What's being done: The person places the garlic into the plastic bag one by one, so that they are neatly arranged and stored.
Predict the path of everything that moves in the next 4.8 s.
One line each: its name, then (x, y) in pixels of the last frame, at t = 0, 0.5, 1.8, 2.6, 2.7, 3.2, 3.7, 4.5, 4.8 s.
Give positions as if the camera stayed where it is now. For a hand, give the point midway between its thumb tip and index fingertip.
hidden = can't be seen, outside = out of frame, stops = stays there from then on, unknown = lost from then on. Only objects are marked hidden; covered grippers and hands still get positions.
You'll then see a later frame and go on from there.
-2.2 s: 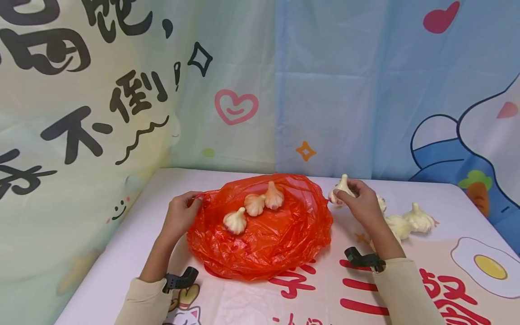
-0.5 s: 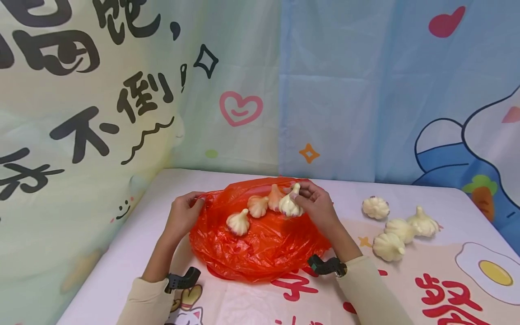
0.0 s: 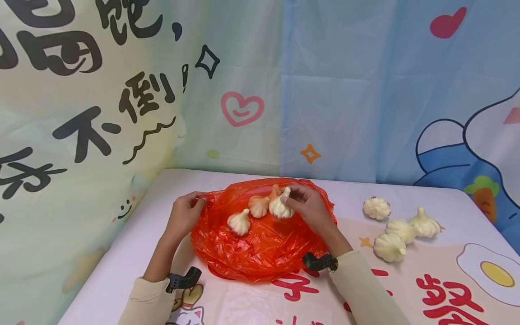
white garlic bulb: (281, 206) (270, 217) (263, 220) stops
right hand: (288, 193) (277, 204) (271, 210) (274, 203) (275, 203) (283, 210) (297, 224) (342, 245) (374, 241)

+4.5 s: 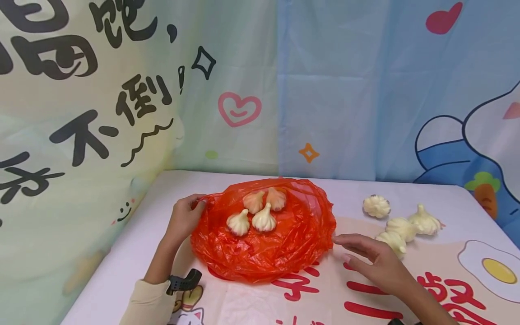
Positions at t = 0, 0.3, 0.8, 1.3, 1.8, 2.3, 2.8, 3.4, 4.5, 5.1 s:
white garlic bulb: (392, 242) (392, 242) (392, 242) (392, 242) (390, 249) (395, 249) (387, 243) (361, 237) (322, 215) (303, 209)
right hand: (341, 244) (374, 240) (408, 243) (392, 242) (397, 237) (402, 232) (395, 227) (367, 222) (330, 200) (311, 193)

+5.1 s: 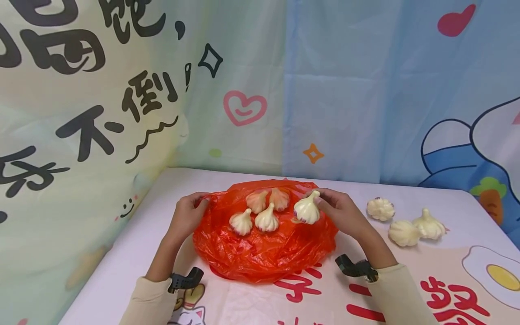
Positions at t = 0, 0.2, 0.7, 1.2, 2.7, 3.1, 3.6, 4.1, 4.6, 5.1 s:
white garlic bulb: (307, 209) (301, 207) (293, 210) stops
right hand: (315, 194) (310, 193) (299, 196) (295, 199) (307, 195) (314, 197) (329, 204) (351, 213) (376, 218) (418, 220)

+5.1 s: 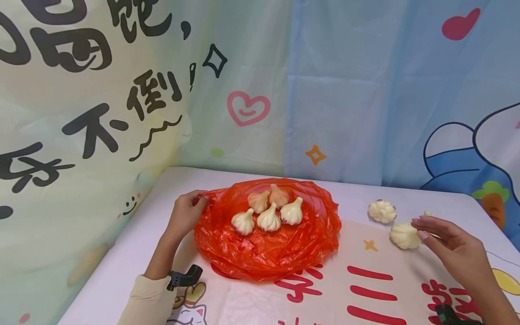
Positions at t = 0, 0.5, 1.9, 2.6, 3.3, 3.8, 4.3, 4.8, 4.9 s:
white garlic bulb: (405, 237) (405, 237) (405, 241) (383, 232) (348, 220) (322, 219) (296, 225) (282, 228) (280, 229)
right hand: (420, 222) (431, 223) (415, 227) (398, 219) (357, 208) (332, 204) (303, 210) (289, 214) (287, 214)

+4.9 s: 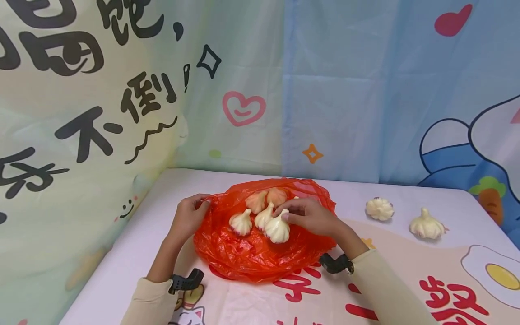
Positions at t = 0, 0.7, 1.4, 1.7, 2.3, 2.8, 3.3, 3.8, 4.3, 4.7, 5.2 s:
white garlic bulb: (277, 229) (260, 236) (253, 242) stops
right hand: (284, 214) (265, 222) (257, 229) (262, 227) (279, 217) (304, 208) (344, 195) (387, 185) (390, 188) (387, 193) (378, 195)

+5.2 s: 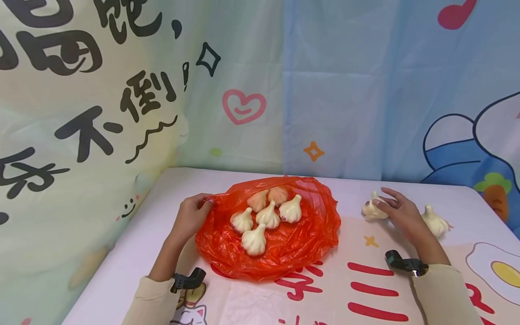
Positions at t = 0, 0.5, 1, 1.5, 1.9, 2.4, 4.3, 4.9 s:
purple-marked white garlic bulb: (374, 209) (369, 204) (359, 202) (352, 199) (329, 203) (296, 213) (277, 237) (277, 236)
right hand: (381, 193) (376, 192) (367, 192) (357, 186) (336, 191) (303, 201) (282, 221) (291, 215)

